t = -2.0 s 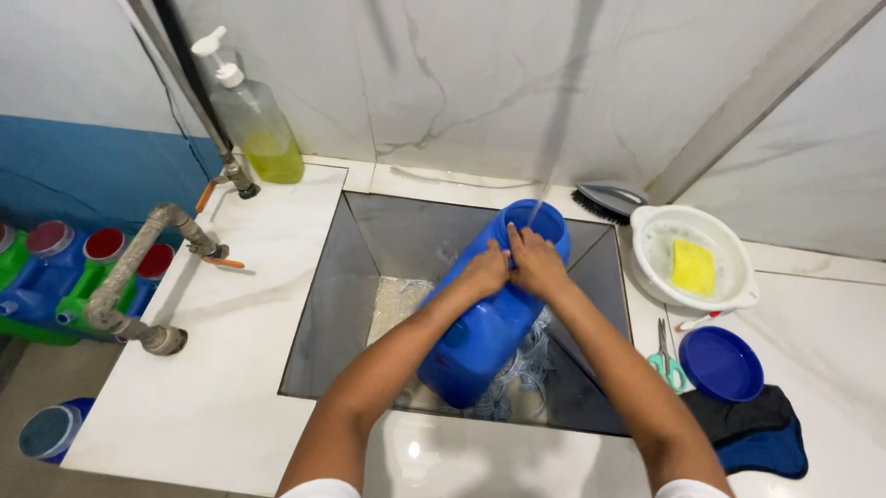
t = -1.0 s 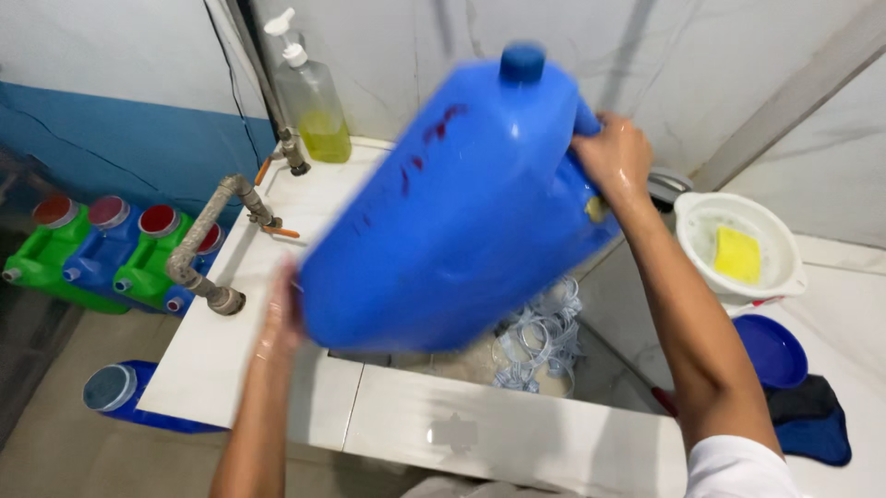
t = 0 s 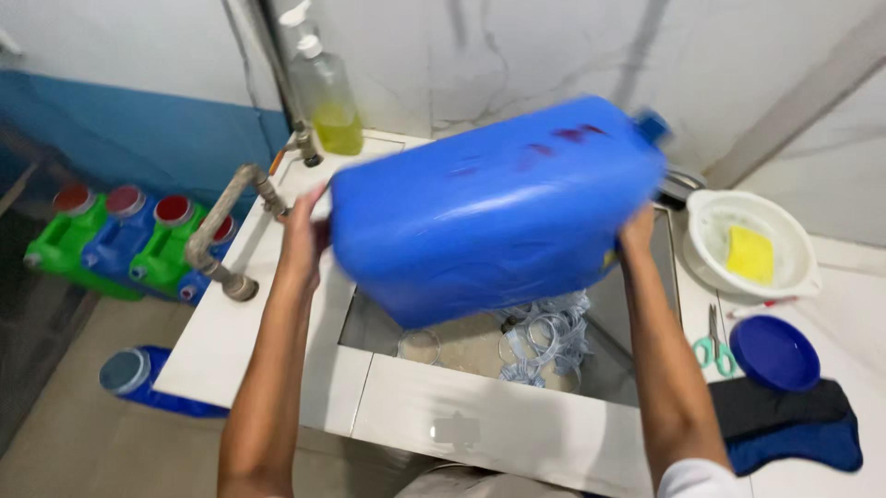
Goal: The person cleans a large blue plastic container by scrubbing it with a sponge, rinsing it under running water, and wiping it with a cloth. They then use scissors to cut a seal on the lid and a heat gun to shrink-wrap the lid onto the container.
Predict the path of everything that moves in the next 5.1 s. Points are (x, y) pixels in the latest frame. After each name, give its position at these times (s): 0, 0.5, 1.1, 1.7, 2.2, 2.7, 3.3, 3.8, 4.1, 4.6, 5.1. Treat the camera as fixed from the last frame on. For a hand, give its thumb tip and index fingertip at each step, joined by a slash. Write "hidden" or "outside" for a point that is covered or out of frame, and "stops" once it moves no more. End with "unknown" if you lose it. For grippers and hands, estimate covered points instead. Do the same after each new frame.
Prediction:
large blue plastic container: (491, 214) (606, 219) (672, 234) (663, 240) (622, 197) (508, 190) (408, 175) (648, 233) outside outside outside
left hand: (321, 189)/(344, 179) (292, 176)/(291, 182) (271, 178)/(250, 162) (294, 195)/(260, 166) (329, 168)/(321, 162) (387, 226)/(417, 212) (332, 163)/(370, 147) (475, 183)/(510, 178) (602, 185)/(635, 154) (742, 244)/(761, 219) outside
right hand: (609, 177)/(605, 191) (553, 254)/(533, 257) (563, 257)/(546, 255) (564, 265)/(550, 259) (555, 233)/(545, 222) (542, 216)/(536, 201) (543, 245)/(548, 224) (673, 316)/(670, 310) (753, 347)/(748, 343) outside outside

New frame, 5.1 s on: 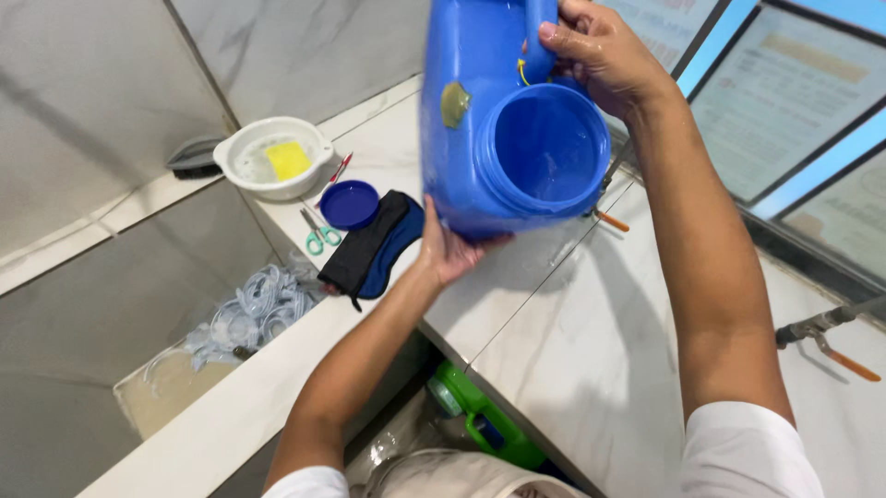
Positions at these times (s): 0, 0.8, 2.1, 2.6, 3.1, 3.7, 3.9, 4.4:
large blue plastic container: (505, 118) (569, 162) (561, 165) stops
round dark blue lid: (349, 205) (349, 205) (279, 196) (130, 224) (286, 240) (691, 362) (809, 407) (844, 420)
left hand: (424, 191)/(483, 202) (496, 253)/(476, 237) (300, 235)/(305, 230) (178, 240)/(179, 239) (281, 235)/(285, 236) (663, 362)/(663, 364) (766, 394)/(762, 398) (799, 398)/(795, 406)
right hand: (547, 33)/(531, 18) (633, 197)/(619, 190) (396, 285)/(391, 279) (305, 278)/(297, 269) (393, 294)/(388, 283) outside outside outside

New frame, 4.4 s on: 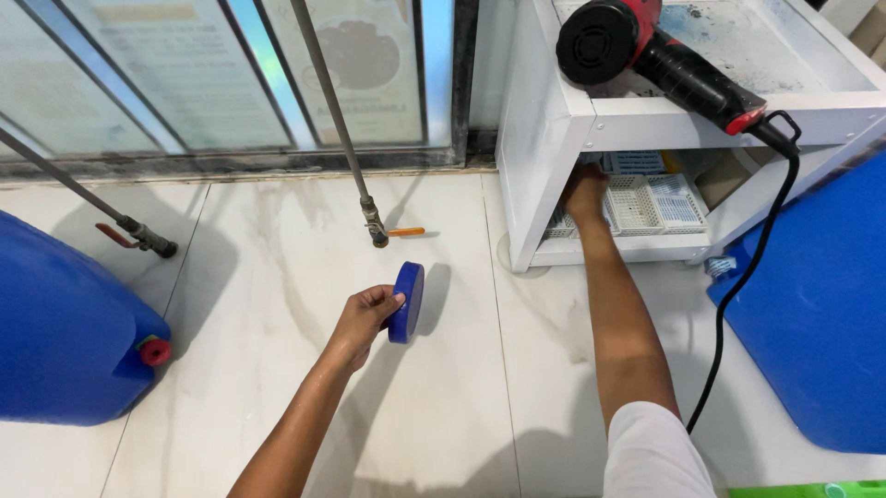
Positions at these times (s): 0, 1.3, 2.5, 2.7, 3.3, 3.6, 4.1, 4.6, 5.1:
round dark blue lid: (406, 302) (348, 330) (386, 293) (395, 290) (402, 254) (383, 238) (332, 220) (250, 230) (225, 232)
red and black heat gun: (644, 48) (644, 48) (644, 48) (644, 48) (644, 48) (618, 31) (607, 155) (374, 360) (332, 380)
large printed shrink seal band: hidden (380, 298) (384, 283) (394, 281) (403, 248) (398, 230) (349, 211) (270, 216) (245, 218)
left hand: (402, 294)/(409, 299) (362, 280)/(373, 283) (361, 297)/(376, 278) (375, 297)/(388, 274) (395, 247)/(403, 235) (393, 220)/(398, 217) (338, 204)/(346, 196) (251, 207)/(252, 200) (224, 214)/(221, 212)
right hand: (563, 167)/(568, 157) (395, 290)/(387, 278) (420, 276)/(416, 255) (426, 272)/(422, 251) (635, 83)/(660, 41) (645, 81)/(683, 48) (645, 200)/(635, 171) (431, 355)/(429, 338) (407, 368)/(403, 351)

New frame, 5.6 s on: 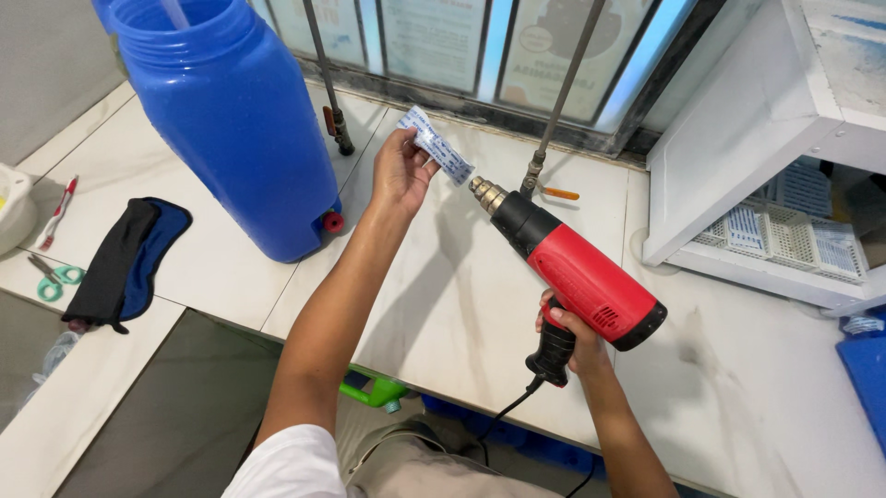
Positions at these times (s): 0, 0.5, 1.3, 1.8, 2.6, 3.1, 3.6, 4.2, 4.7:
round dark blue lid: (433, 147) (448, 153) (443, 168) (412, 156) (407, 145) (426, 150) (416, 175) (396, 220) (395, 219)
red and black heat gun: (574, 270) (601, 264) (590, 242) (554, 256) (508, 292) (534, 317) (482, 259) (667, 260) outside
large printed shrink seal band: (439, 144) (422, 164) (421, 171) (418, 139) (415, 124) (453, 144) (441, 210) (387, 243) (395, 244)
left hand: (411, 128)/(416, 128) (407, 134)/(417, 136) (410, 148)/(423, 148) (389, 142)/(408, 144) (381, 132)/(411, 121) (470, 187)/(464, 169) (431, 222)/(448, 210) (446, 236)/(449, 222) (732, 221)/(734, 213)
right hand: (554, 313)/(547, 301) (583, 301)/(564, 294) (582, 287)/(560, 278) (545, 303)/(540, 281) (505, 329)/(517, 322) (545, 347)/(550, 328) (525, 301)/(527, 289) (629, 307)/(619, 294) (883, 486)/(870, 436)

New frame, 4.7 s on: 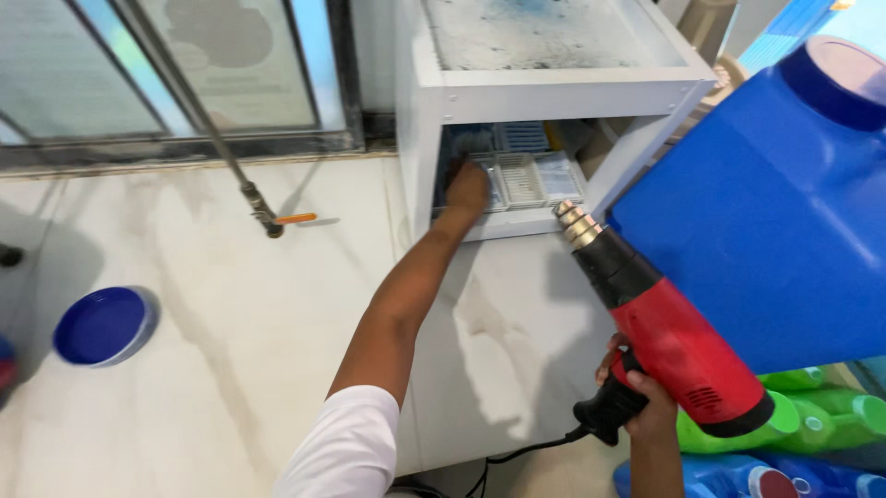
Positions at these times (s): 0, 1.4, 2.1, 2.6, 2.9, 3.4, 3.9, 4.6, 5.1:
red and black heat gun: (671, 339) (226, 301) (242, 302) (206, 311) (186, 325) (165, 313) (172, 324) (563, 279) (712, 359)
small printed shrink seal: hidden outside (4, 363) outside (7, 367) stops
left hand: (483, 177)/(484, 168) (71, 375)/(50, 373) (91, 334)/(91, 332) (84, 371)/(65, 357) (46, 351)/(57, 335) (38, 352)/(59, 332) (50, 394)/(68, 371) (406, 271)/(409, 267) (548, 189)/(545, 181)
right hand: (634, 377)/(620, 333) (241, 346)/(226, 334) (252, 349)/(236, 339) (222, 356)/(217, 352) (202, 363)/(201, 358) (174, 349)/(181, 344) (180, 359)/(186, 358) (531, 330)/(518, 294) (667, 388)/(662, 347)

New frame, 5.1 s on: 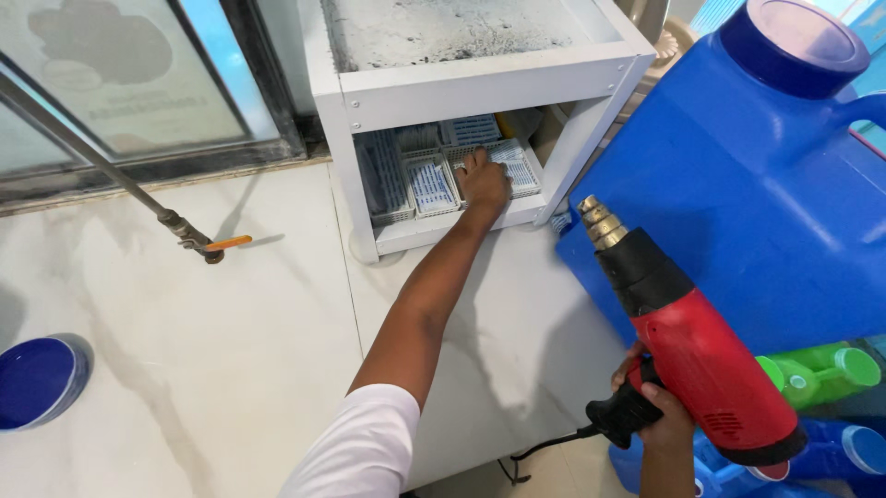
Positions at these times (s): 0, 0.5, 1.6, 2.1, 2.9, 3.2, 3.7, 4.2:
red and black heat gun: (692, 353) (620, 297) outside outside outside outside outside outside
small printed shrink seal: hidden (432, 215) outside outside outside outside outside outside
left hand: (511, 178)/(508, 169) (426, 214)/(418, 202) outside outside outside outside outside outside
right hand: (647, 388)/(639, 342) (581, 345)/(562, 290) outside outside outside outside outside outside

